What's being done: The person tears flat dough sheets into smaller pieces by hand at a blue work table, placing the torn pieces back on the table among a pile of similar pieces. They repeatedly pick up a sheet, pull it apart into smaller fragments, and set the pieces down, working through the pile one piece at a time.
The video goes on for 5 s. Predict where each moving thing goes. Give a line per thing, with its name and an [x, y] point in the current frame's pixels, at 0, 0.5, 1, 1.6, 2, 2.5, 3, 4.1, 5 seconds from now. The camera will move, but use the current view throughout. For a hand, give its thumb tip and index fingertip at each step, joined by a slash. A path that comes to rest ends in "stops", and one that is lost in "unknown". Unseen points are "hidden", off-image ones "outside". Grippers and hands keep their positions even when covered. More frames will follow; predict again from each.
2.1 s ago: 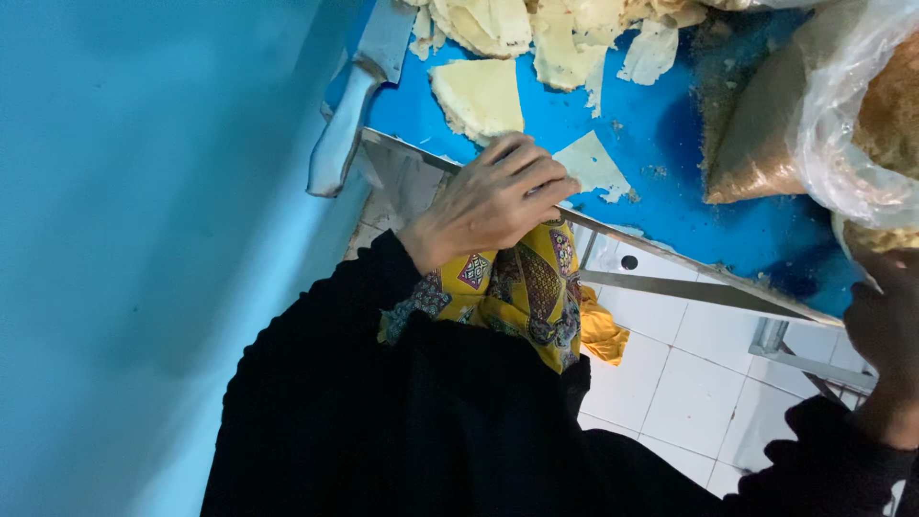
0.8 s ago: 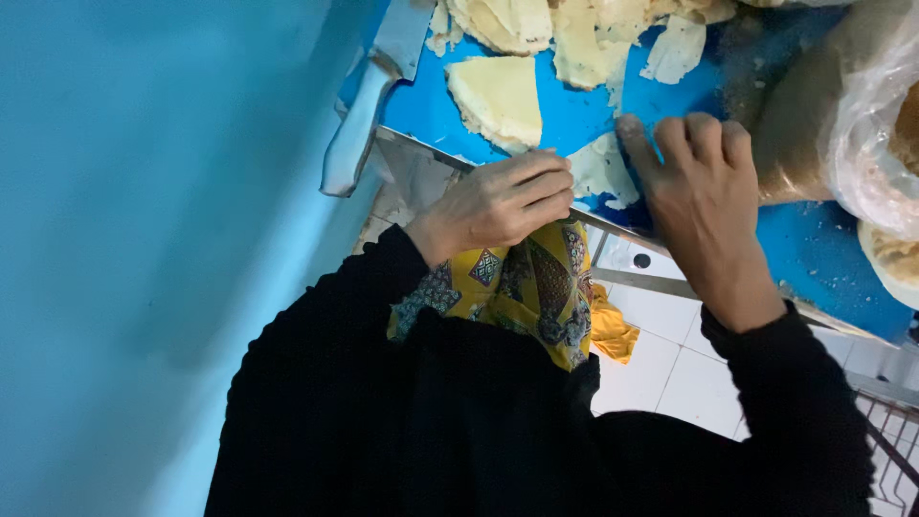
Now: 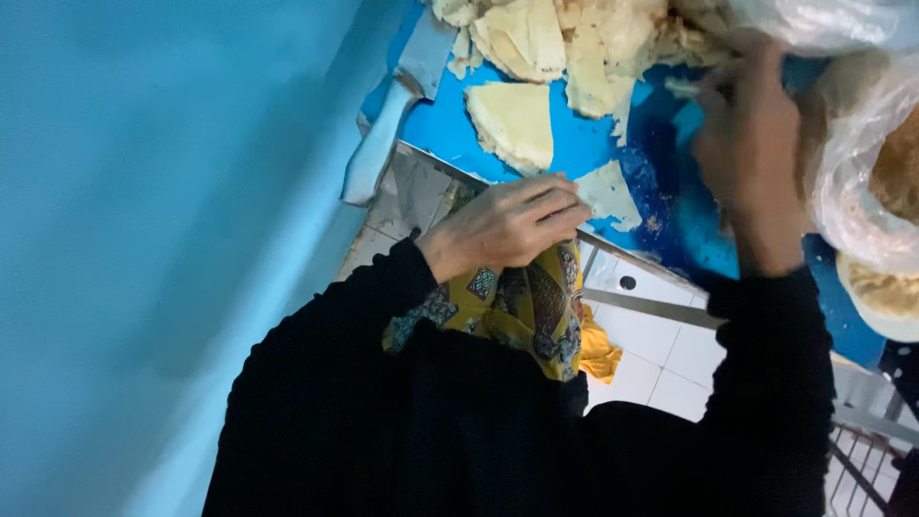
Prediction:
small dough scrap: [689, 89] [630, 167] [638, 183] [703, 184] [629, 184] [607, 197] [609, 210] [609, 210] hidden
left hand: [571, 233]/[587, 210] [586, 180]/[584, 140] [615, 214]/[611, 152] [592, 139]/[601, 136] [615, 189]/[621, 166] [589, 203]/[599, 194] [581, 221]/[603, 195] [580, 196]/[570, 169] [561, 193]/[568, 172]
right hand: [713, 96]/[730, 61] [655, 160]/[680, 106] [633, 192]/[679, 125] [692, 181]/[766, 115] [641, 192]/[687, 124] [617, 210]/[667, 137] [858, 173]/[892, 137] [850, 190]/[882, 160] [642, 223]/[661, 193]

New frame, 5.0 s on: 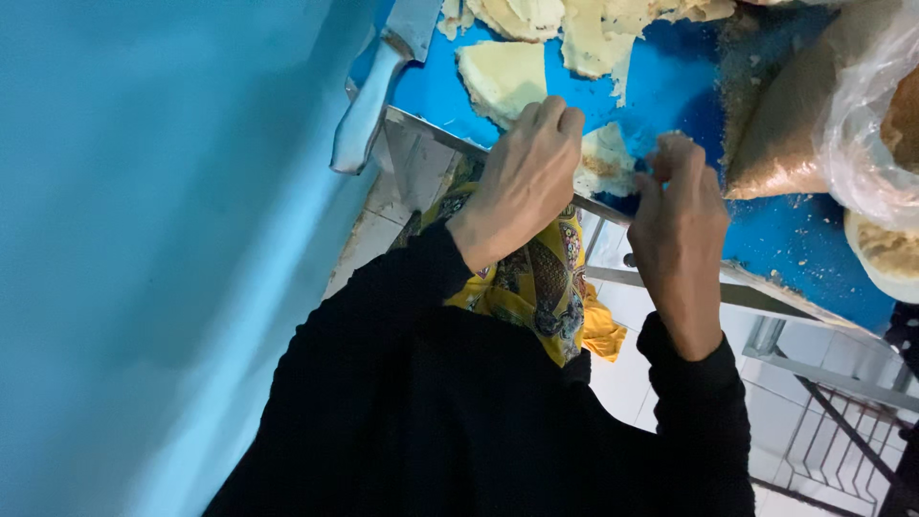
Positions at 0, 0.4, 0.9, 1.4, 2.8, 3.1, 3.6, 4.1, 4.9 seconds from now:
ragged triangular dough sheet: [603, 162] [608, 162] [604, 149] [614, 136] [616, 138] [613, 145] [616, 121] hidden hidden
four-sided thin dough sheet: hidden hidden hidden hidden hidden hidden hidden [519, 73] [593, 44]
left hand: [558, 153]/[564, 130] [578, 157]/[582, 144] [576, 178]/[585, 162] [586, 156]/[600, 139] [586, 161]/[598, 144] [577, 172]/[585, 153] [602, 131]/[593, 40] [492, 95]/[526, 41] [520, 114]/[527, 86]
right hand: [641, 179]/[660, 145] [645, 178]/[661, 133] [624, 177]/[639, 135] [620, 155]/[645, 91] [622, 160]/[642, 107] [629, 169]/[648, 126] [677, 124]/[702, 50] [803, 45]/outside [633, 46]/[653, 4]

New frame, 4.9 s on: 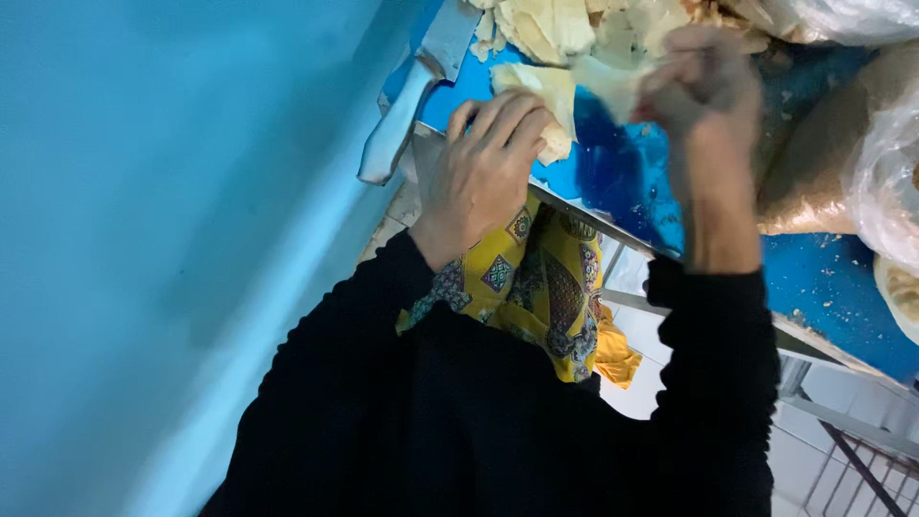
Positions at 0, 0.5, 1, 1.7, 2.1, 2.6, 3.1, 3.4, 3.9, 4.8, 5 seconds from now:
four-sided thin dough sheet: [615, 83] [617, 169] [616, 185] stops
left hand: [538, 146]/[546, 121] [587, 222]/[600, 179] [586, 221]/[597, 198] [589, 224]/[601, 198] [592, 221]/[595, 154] [585, 225]/[596, 173] [583, 222]/[592, 169] [585, 218]/[593, 167] [578, 220]/[588, 174] [585, 187]/[576, 157] [583, 191]/[571, 162]
right hand: [653, 88]/[675, 50] [651, 206]/[650, 175] [892, 340]/[906, 320] [882, 324]/[873, 302] [875, 312]/[864, 289] [709, 249]/[692, 214] [700, 167]/[680, 166] [684, 179]/[647, 151] [678, 187]/[638, 154] [858, 161]/[867, 131] [852, 184]/[871, 155]

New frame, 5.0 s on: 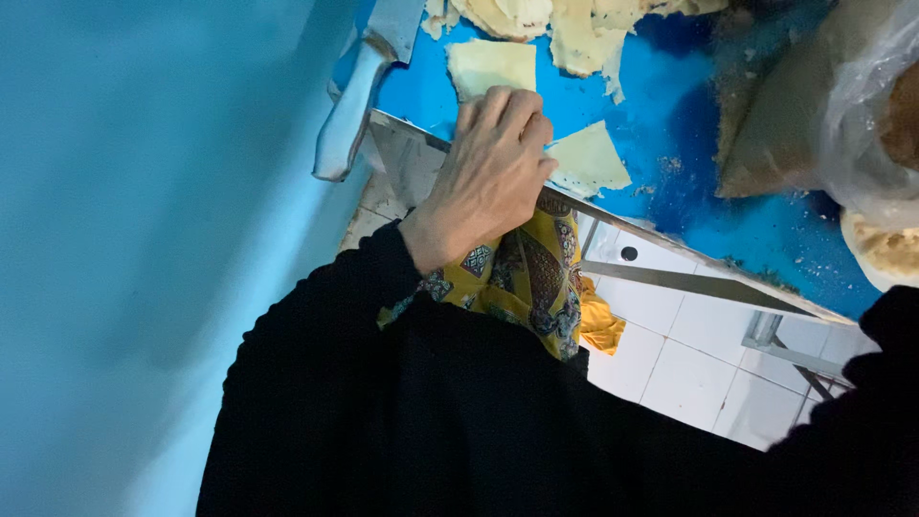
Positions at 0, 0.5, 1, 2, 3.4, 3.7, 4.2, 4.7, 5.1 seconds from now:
four-sided thin dough sheet: [589, 161] [589, 161] [593, 159] [601, 146] [602, 140] [595, 149] [597, 161] [591, 151] [612, 120]
left hand: [555, 167]/[540, 139] [549, 155]/[544, 137] [565, 158]/[564, 152] [576, 159]/[586, 146] [574, 160]/[589, 145] [584, 136]/[583, 128] [572, 159]/[580, 142] [583, 158]/[568, 108] [523, 129]/[517, 74]
right hand: [815, 139]/[832, 108] [599, 174]/[590, 153] [630, 175]/[637, 138] [601, 172]/[617, 111] [605, 160]/[636, 101] [621, 149]/[653, 69] [619, 161]/[647, 84] [611, 170]/[622, 108] [644, 106]/[653, 37]

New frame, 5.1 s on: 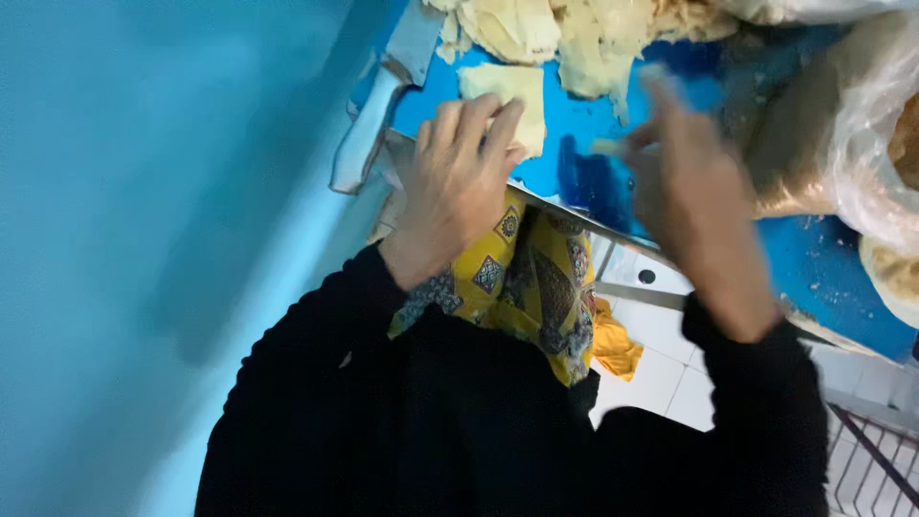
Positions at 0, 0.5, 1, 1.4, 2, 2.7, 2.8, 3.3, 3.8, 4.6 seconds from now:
wedge-shaped thin dough sheet: [510, 105] [503, 99] [604, 40] [607, 196] [612, 178] stops
left hand: [524, 153]/[518, 101] [488, 150]/[504, 101] [490, 154]/[508, 118] [595, 205]/[591, 113] [602, 173]/[607, 163] [573, 198]/[583, 188] [576, 197]/[585, 188] [574, 196]/[582, 187] stops
right hand: [643, 133]/[647, 69] [522, 127]/[543, 51] [661, 49]/outside [637, 152]/[641, 77] [842, 232]/[879, 200] [838, 300]/[864, 251] [842, 297]/[866, 249] [835, 303]/[839, 274] [877, 337]/[867, 300] [659, 162]/[640, 139]

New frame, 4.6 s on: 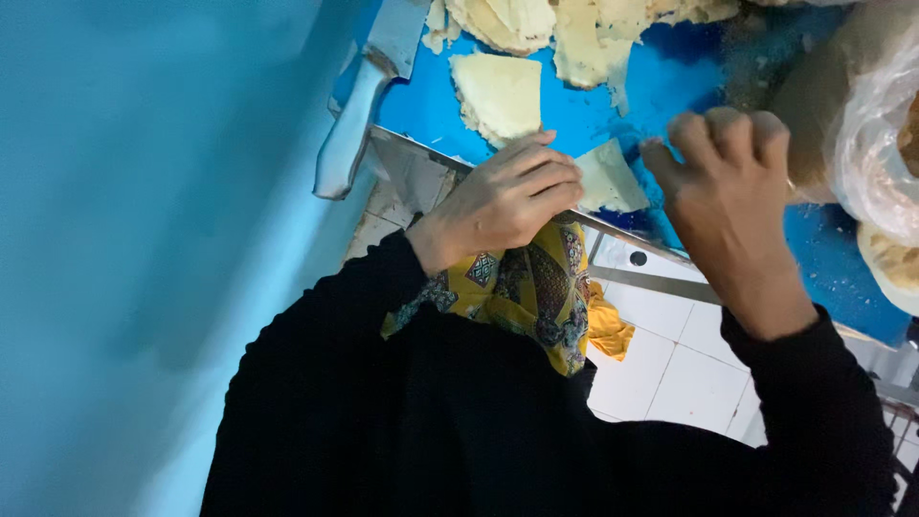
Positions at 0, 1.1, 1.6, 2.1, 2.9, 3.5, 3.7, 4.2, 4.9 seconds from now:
wedge-shaped thin dough sheet: [609, 180] [609, 180] [609, 180] [609, 180] [611, 173] [610, 166] [617, 163] stops
left hand: [569, 202]/[578, 193] [571, 202]/[586, 192] [568, 202]/[580, 196] [577, 195]/[579, 187] [579, 210]/[602, 192] [589, 205]/[602, 187] [592, 202]/[601, 183] [591, 182]/[600, 167] [583, 194]/[588, 166]
right hand: [662, 163]/[643, 139] [870, 115]/[859, 91] [702, 165]/[720, 126] [634, 213]/[641, 179] [636, 207]/[660, 170] [629, 186]/[642, 113] [627, 200]/[639, 143] [629, 193]/[659, 127] [642, 191]/[641, 144]

